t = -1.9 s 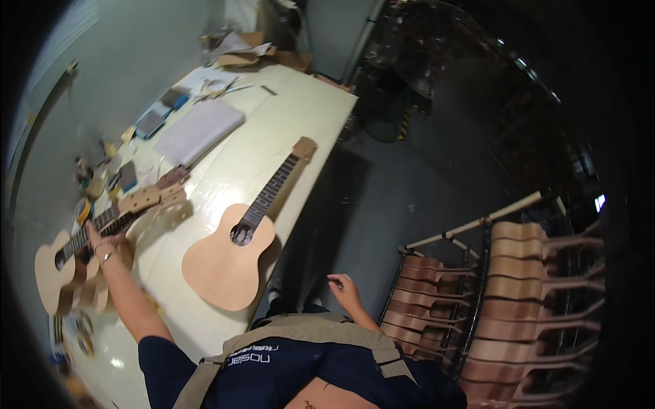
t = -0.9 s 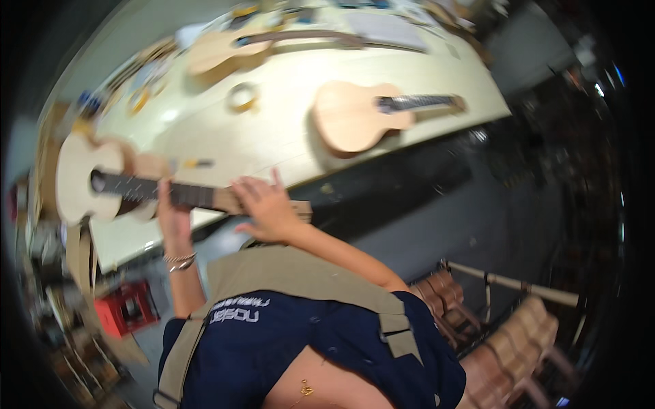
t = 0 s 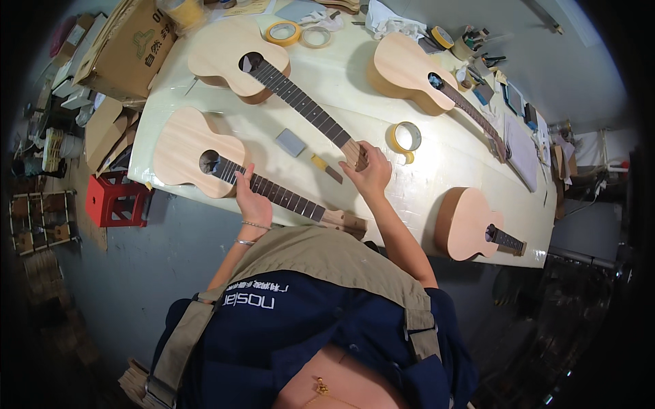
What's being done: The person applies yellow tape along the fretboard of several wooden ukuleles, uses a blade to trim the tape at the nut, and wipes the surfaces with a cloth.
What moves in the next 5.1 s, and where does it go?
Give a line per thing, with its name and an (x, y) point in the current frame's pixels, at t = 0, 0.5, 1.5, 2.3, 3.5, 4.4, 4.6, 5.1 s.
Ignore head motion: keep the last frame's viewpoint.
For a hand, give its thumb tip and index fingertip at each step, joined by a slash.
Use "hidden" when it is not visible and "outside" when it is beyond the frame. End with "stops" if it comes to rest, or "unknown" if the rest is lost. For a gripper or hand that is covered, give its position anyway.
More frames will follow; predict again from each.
pale wooden ukulele with light headstock: (274, 80) (274, 93) stops
roll of yellow tape: (404, 137) (405, 136) (400, 240) (389, 223) (384, 217) (378, 224) (370, 220) (387, 212)
blade with yellow taped handle: (326, 169) (326, 169) (326, 169) (326, 169) (315, 185) (308, 203) (303, 208) (299, 209)
left hand: (234, 173)/(254, 163) (234, 167)/(251, 159) (220, 167)/(219, 168) (220, 155)/(203, 132) (317, 189)/(317, 175) (304, 210)/(311, 196) (317, 211)/(316, 196) (222, 161)/(219, 158)
right hand: (343, 164)/(359, 145) (391, 142)/(401, 134) (422, 245)/(422, 225) (372, 214)/(414, 209) (362, 201)/(382, 192) (355, 212)/(377, 200) (350, 211)/(381, 197) (389, 211)/(413, 197)

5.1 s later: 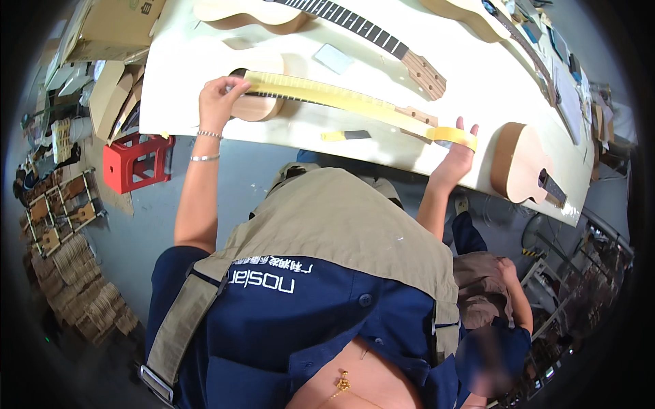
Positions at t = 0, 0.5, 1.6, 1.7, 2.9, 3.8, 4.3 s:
roll of yellow tape: (454, 138) (447, 136) (438, 135) (438, 135) (445, 123) (462, 102) (457, 97)
blade with yellow taped handle: (346, 135) (346, 135) (347, 133) (346, 136) (383, 110) hidden hidden
left hand: (250, 87)/(244, 85) (252, 87)/(245, 85) (343, 138)/(346, 128) (341, 139)/(343, 130) (377, 123)/(381, 107) outside outside
right hand: (453, 137)/(476, 125) (426, 124)/(470, 120) (414, 120)/(449, 115) (413, 120)/(448, 115) (422, 109)/(440, 99) (438, 85)/(448, 80) (435, 83)/(467, 79)

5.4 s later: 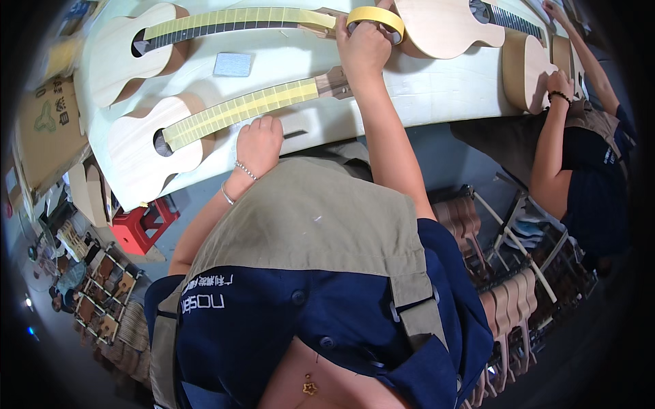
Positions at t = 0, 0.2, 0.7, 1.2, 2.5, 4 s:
roll of yellow tape: (376, 25) (378, 26) (375, 34) (367, 43) (373, 33) (362, 34)
blade with yellow taped handle: (289, 136) (276, 106) (292, 31) (294, 33) (280, 70) (294, 33)
left hand: (283, 137)/(278, 131) (285, 115)/(275, 105) (295, 30)/(294, 6) (291, 40)/(294, 16) (161, 42)/(148, 40) (296, 33)/(294, 11)
right hand: (346, 14)/outside (344, 18)/(396, 2) (341, 24)/(374, 3) (315, 40)/(325, 30) (336, 21)/(396, 3) (334, 20)/(366, 4)

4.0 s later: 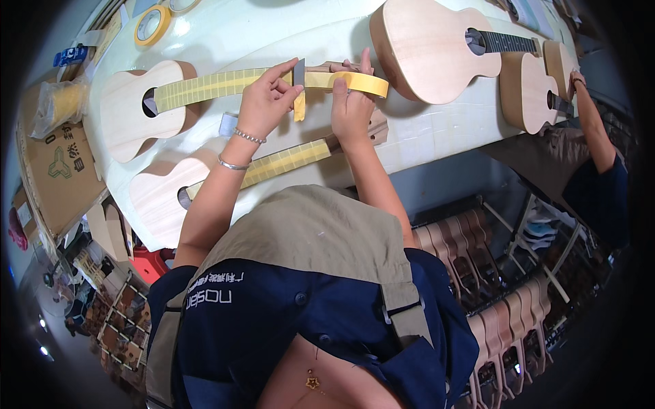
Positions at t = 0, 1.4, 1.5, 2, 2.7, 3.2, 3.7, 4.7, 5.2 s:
roll of yellow tape: (363, 85) (312, 21) stops
blade with yellow taped handle: (299, 89) hidden hidden (282, 124) stops
small blue-grey rectangular pad: (230, 125) (228, 129) (213, 139) (156, 102) (229, 48) (226, 57) (201, 202) (244, 129) (243, 131)
left hand: (301, 89)/(296, 64) (146, 107)/(124, 97) (147, 100)/(126, 91) (154, 92)/(136, 80) (170, 85)/(174, 87) (165, 94)/(165, 94) (162, 196)/(162, 187) (198, 177)/(200, 177) (182, 191)/(180, 191)
right hand: (337, 77)/(365, 52) (246, 134)/(243, 114) (232, 143)/(229, 120) (183, 104)/(174, 101) (245, 48)/(243, 41) (241, 54)/(237, 48) (218, 197)/(205, 196) (253, 125)/(249, 118) (251, 126)/(248, 119)

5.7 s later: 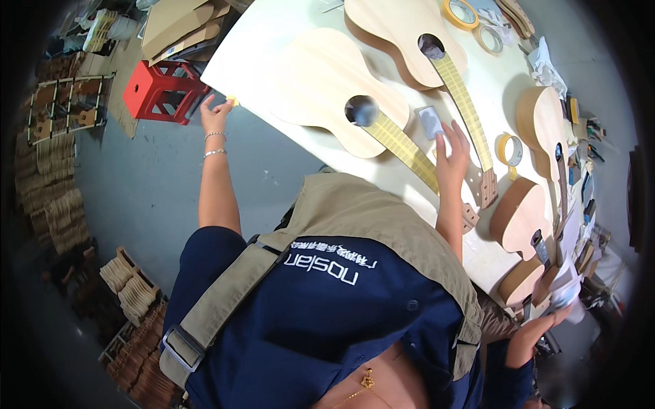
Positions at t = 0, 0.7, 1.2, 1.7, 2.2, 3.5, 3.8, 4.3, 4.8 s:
pale wooden ukulele with light headstock: (446, 72) (439, 72) (395, 12) (411, 126) (435, 336) (286, 289) (289, 288) hidden hidden
pale wooden ukulele with light headstock: (392, 137) (390, 136) (488, 261) (408, 181) (437, 346) (277, 282) (276, 284) hidden hidden
left hand: (229, 99)/(212, 97) (459, 123)/(462, 108) outside (476, 94)/(497, 61) (465, 375)/(596, 268) (328, 331)/(343, 320) (327, 313)/(344, 310) (500, 237)/(500, 232) (549, 166)/(562, 181)
right hand: (437, 137)/(444, 125) (445, 171)/(441, 159) (581, 260)/(591, 250) (513, 104)/(557, 105) (455, 376)/(466, 366) (275, 302)/(272, 300) (280, 306)/(278, 306) (309, 261)/(308, 260) (435, 278)/(438, 274)

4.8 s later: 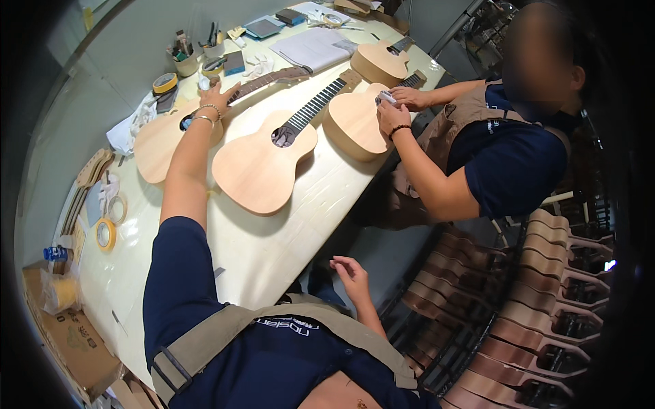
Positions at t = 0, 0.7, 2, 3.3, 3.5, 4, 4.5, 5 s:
wooden ukulele with dark brown headstock: (213, 105) (103, 254) (201, 331) stops
wooden ukulele with black fretboard: (300, 121) (300, 121) (160, 245) stops
roll of yellow tape: (190, 200) (190, 200) (201, 178) (302, 223) (303, 221) (299, 227) (300, 233) (285, 224)
blade with yellow taped handle: (216, 273) (216, 273) (216, 273) (216, 273) (216, 273) (216, 273) (221, 270) (241, 282)
left hand: (225, 108)/(239, 85) (104, 274)/(100, 244) (220, 318)/(208, 306) (185, 339)/(173, 335) (186, 338)/(169, 336) (206, 337)/(183, 331) (227, 269)/(224, 258) (243, 283)/(224, 272)
right hand: (339, 264)/(337, 257) (311, 112)/(304, 110) (217, 184)/(213, 183) (279, 241)/(294, 201) (283, 237)/(299, 198) (276, 243)/(296, 205) (275, 242)/(282, 218) (262, 237)/(261, 216)

